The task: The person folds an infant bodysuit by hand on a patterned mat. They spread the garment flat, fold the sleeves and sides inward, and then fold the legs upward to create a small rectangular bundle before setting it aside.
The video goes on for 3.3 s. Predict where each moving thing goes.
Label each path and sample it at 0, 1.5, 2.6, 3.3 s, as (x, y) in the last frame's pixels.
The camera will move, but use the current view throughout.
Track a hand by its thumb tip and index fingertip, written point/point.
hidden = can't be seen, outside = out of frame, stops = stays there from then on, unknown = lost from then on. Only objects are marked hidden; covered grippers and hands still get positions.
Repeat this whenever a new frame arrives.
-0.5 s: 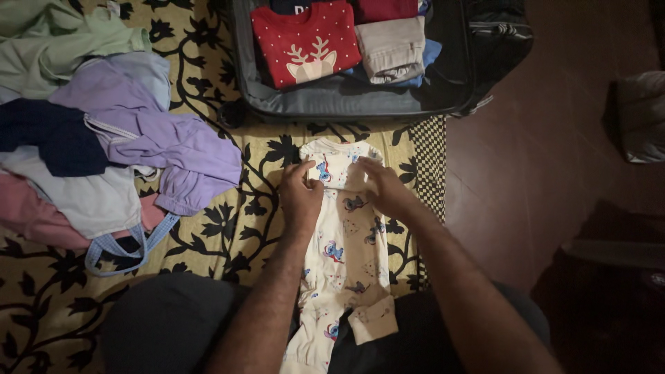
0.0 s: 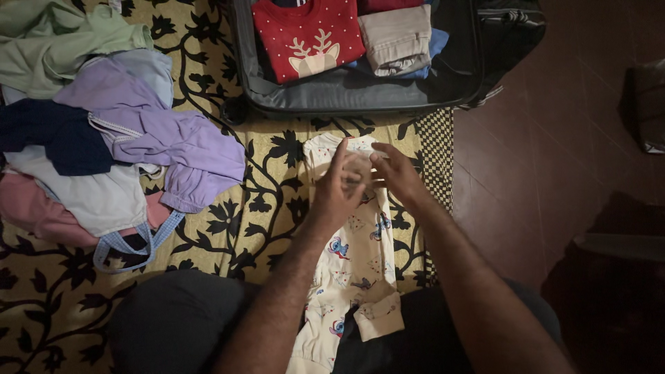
cream printed infant bodysuit: (350, 237) (347, 242) (372, 254) (367, 260)
left hand: (364, 185)/(343, 140) (328, 197)/(334, 177) (328, 304)/(334, 287) (311, 340)/(335, 319)
right hand: (375, 158)/(374, 147) (381, 222)/(375, 212) (406, 324)/(396, 310) (406, 310)/(391, 299)

